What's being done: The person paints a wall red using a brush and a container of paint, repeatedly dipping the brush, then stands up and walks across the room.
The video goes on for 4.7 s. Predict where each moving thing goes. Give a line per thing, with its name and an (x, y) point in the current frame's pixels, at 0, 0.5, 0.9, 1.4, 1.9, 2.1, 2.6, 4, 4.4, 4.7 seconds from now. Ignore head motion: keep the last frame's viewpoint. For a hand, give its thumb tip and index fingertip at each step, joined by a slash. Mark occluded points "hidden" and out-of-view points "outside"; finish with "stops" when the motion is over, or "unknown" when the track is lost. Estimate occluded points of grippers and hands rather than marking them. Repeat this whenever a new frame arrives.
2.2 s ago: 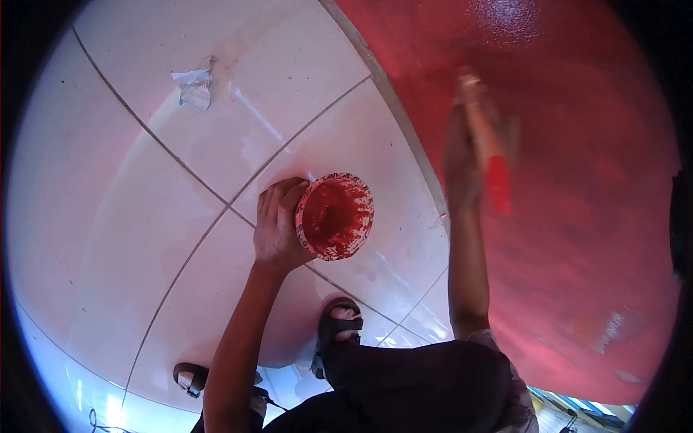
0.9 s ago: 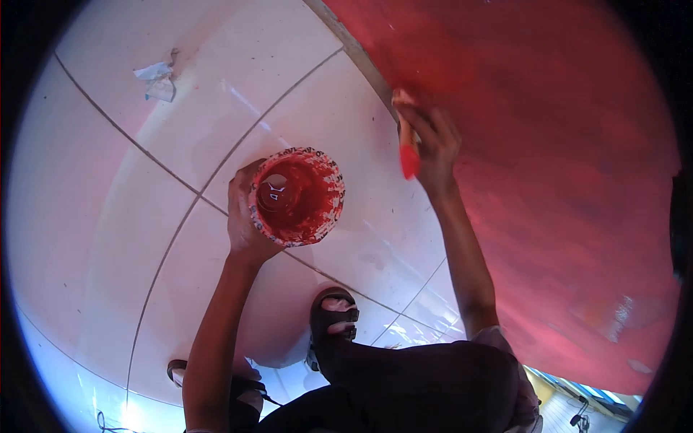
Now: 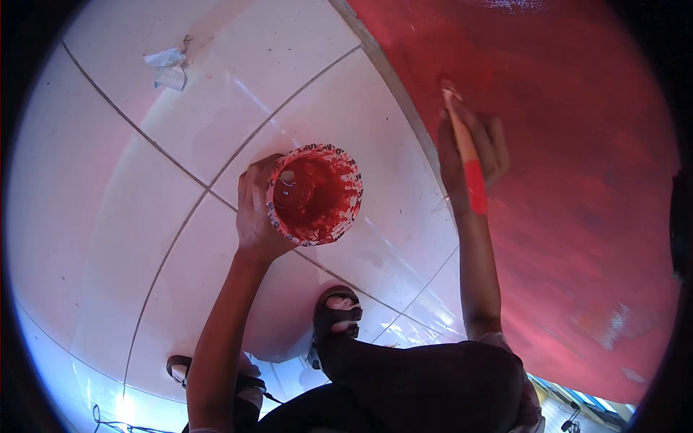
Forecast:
wooden paintbrush with red tip: (463, 141) (479, 138) (447, 125) (464, 121) (478, 132) (459, 88) (469, 110) (522, 141) (475, 109) (457, 66)
right hand: (452, 114)/(454, 94) (460, 115)/(469, 97) (442, 106)/(438, 87) (450, 111)/(445, 90) (452, 114)/(454, 90) (434, 77)/(433, 57) (445, 98)/(445, 79) (501, 103)/(510, 85) (449, 81)/(449, 59) (426, 48)/(422, 30)

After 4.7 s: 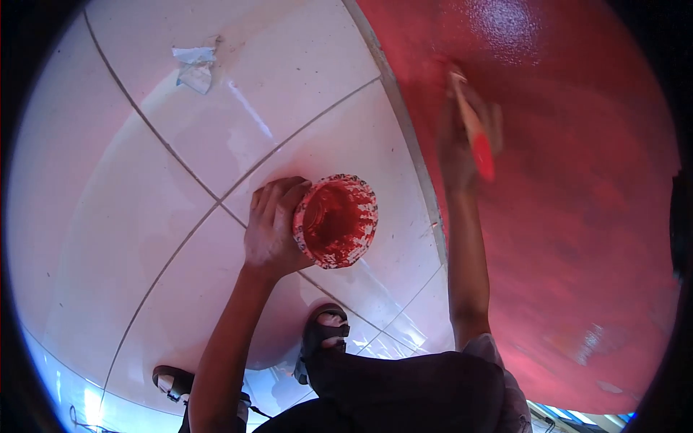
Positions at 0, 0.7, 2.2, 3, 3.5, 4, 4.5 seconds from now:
paint-stained plastic cup: (336, 221) (334, 221) (317, 204) (320, 204) (312, 197) (310, 197) (314, 212)
wooden paintbrush with red tip: (468, 114) (415, 98) (435, 180) (423, 211) (441, 207) (501, 242) (574, 302)
left hand: (328, 232)/(307, 182) (329, 233)/(310, 186) (322, 231)/(298, 180) (326, 231)/(305, 183) (324, 225)/(302, 176) (325, 225)/(305, 180) (336, 243)/(321, 196)
right hand: (443, 93)/(445, 78) (423, 94)/(415, 81) (435, 176)/(437, 163) (431, 204)/(431, 197) (440, 204)/(441, 199) (491, 228)/(500, 223) (568, 277)/(577, 277)

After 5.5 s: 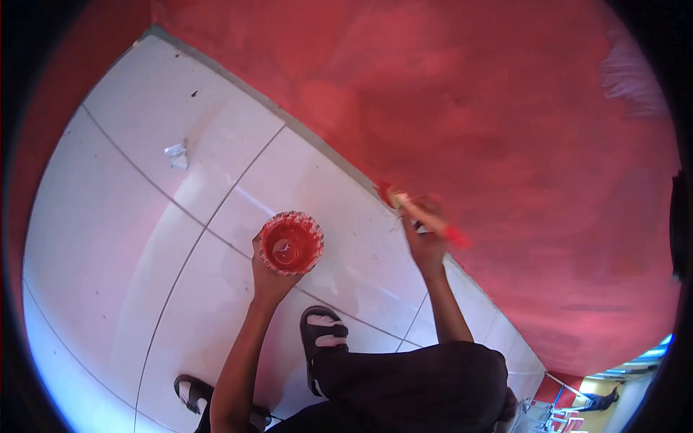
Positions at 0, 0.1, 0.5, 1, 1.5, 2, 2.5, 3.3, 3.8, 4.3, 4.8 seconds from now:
paint-stained plastic cup: (290, 242) (288, 246) (281, 257) (282, 262) (279, 261) (285, 239) (304, 226) (261, 209) (246, 207) (244, 213) (239, 216)
wooden paintbrush with red tip: (420, 214) (432, 207) (340, 282) (292, 272) (288, 277) (337, 234) (371, 230) (365, 111) (364, 76) (333, 66) (313, 94)
left hand: (312, 258)/(280, 221) (314, 260)/(270, 226) (304, 267)/(254, 237) (297, 267)/(256, 244) (295, 270)/(251, 242) (300, 258)/(256, 226) (316, 250)/(279, 212) (279, 232)/(232, 195) (267, 231)/(215, 192) (268, 239)/(212, 198) (269, 240)/(208, 196)
right hand: (403, 212)/(406, 203) (419, 210)/(434, 198) (324, 285)/(319, 274) (287, 279)/(277, 264) (287, 282)/(275, 273) (346, 236)/(338, 222) (389, 230)/(376, 219) (384, 104)/(370, 91) (371, 78)/(357, 66) (360, 50)/(341, 38) (327, 78)/(321, 73)

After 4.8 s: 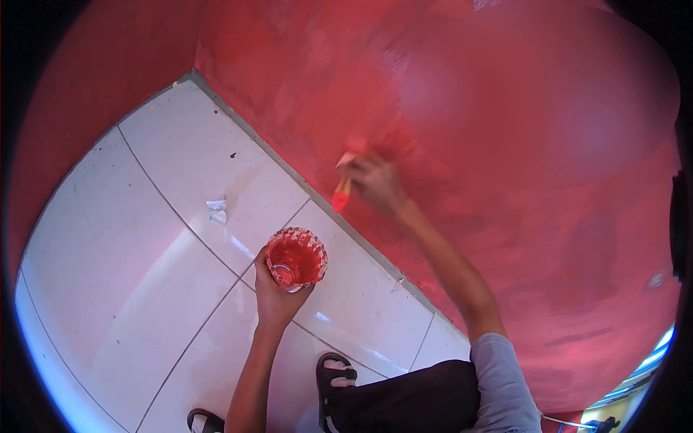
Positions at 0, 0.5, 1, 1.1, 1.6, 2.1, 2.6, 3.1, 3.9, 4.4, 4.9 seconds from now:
wooden paintbrush with red tip: (346, 175) (340, 183) (319, 166) (322, 152) (308, 152) (307, 165) (326, 171) (378, 125) (444, 134) (406, 178) (396, 193)
left hand: (317, 279)/(273, 242) (311, 283)/(271, 247) (309, 282)/(268, 246) (311, 282)/(269, 246) (309, 282)/(266, 250) (308, 284)/(267, 248) (310, 286)/(268, 250) (310, 289)/(271, 249) (318, 290)/(278, 250) (318, 292)/(278, 250) (317, 296)/(279, 248)
right hand: (355, 164)/(352, 161) (348, 178)/(340, 174) (327, 158)/(322, 155) (333, 144)/(329, 142) (315, 148)/(309, 144) (320, 155)/(311, 148) (331, 164)/(327, 161) (384, 122)/(377, 114) (433, 129)/(430, 124) (406, 176)/(401, 170) (395, 193)/(390, 185)

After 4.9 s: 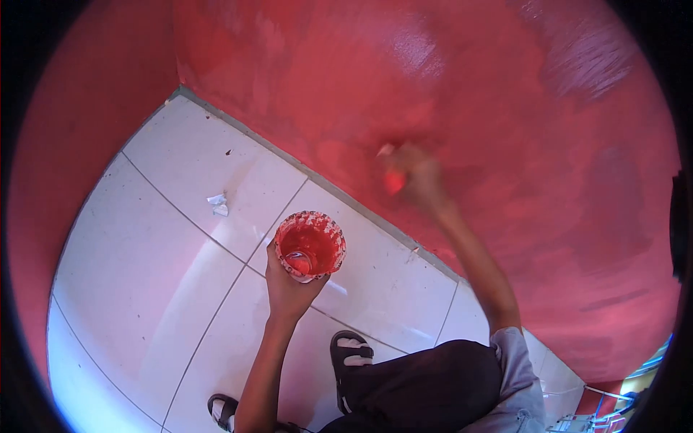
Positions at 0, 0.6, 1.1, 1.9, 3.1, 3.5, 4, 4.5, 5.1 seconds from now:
paint-stained plastic cup: (310, 247) (311, 245) (314, 244) (316, 244) (317, 247) (316, 256) (320, 269) (314, 273) (305, 272)
wooden paintbrush with red tip: (391, 166) (474, 122) (411, 174) (431, 120) (392, 198) (376, 234) (346, 282) (339, 285) (323, 281)
left hand: (332, 268)/(292, 228) (332, 267)/(292, 228) (335, 267)/(296, 224) (337, 266)/(298, 229) (338, 267)/(297, 234) (337, 272)/(295, 235) (343, 289)/(309, 244) (330, 294)/(305, 243) (327, 291)/(288, 243)
right hand: (390, 166)/(385, 159) (457, 126)/(451, 112) (407, 170)/(400, 156) (429, 120)/(424, 107) (401, 194)/(394, 183) (360, 247)/(361, 229) (345, 284)/(328, 284) (339, 283)/(319, 280) (326, 284)/(312, 268)

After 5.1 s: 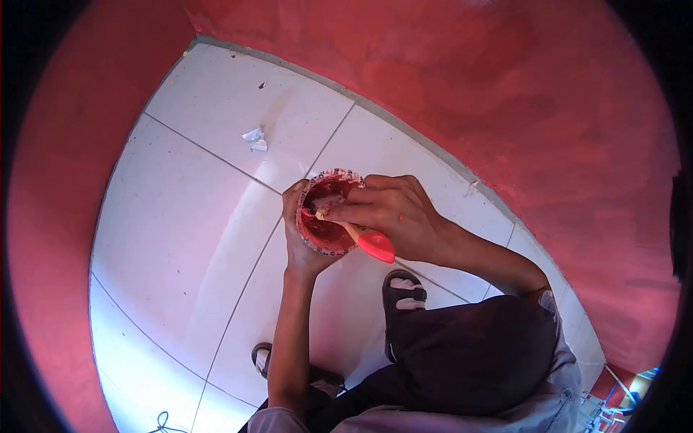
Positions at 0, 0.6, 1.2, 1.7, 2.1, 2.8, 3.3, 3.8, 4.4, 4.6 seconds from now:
paint-stained plastic cup: (331, 212) (329, 214) (345, 199) (376, 198) (374, 185) (514, 247) (527, 247) (466, 250) (479, 260) (495, 256)
wooden paintbrush with red tip: (346, 225) (345, 216) (381, 176) (417, 188) (432, 172) (567, 264) (582, 256) (505, 242) (513, 247) (520, 251)
left hand: (360, 234)/(308, 180) (354, 220)/(305, 191) (368, 212)/(322, 177) (394, 217)/(359, 173) (382, 216)/(353, 149) (487, 293)/(523, 189) (513, 290)/(529, 202) (462, 283)/(471, 222) (478, 291)/(477, 235) (490, 285)/(494, 235)
right hand: (351, 229)/(332, 210) (342, 223)/(329, 209) (381, 183)/(377, 172) (429, 183)/(417, 175) (449, 170)/(432, 163) (574, 279)/(567, 255) (594, 260)/(584, 241) (512, 245)/(499, 229) (521, 249)/(510, 238) (527, 254)/(519, 244)

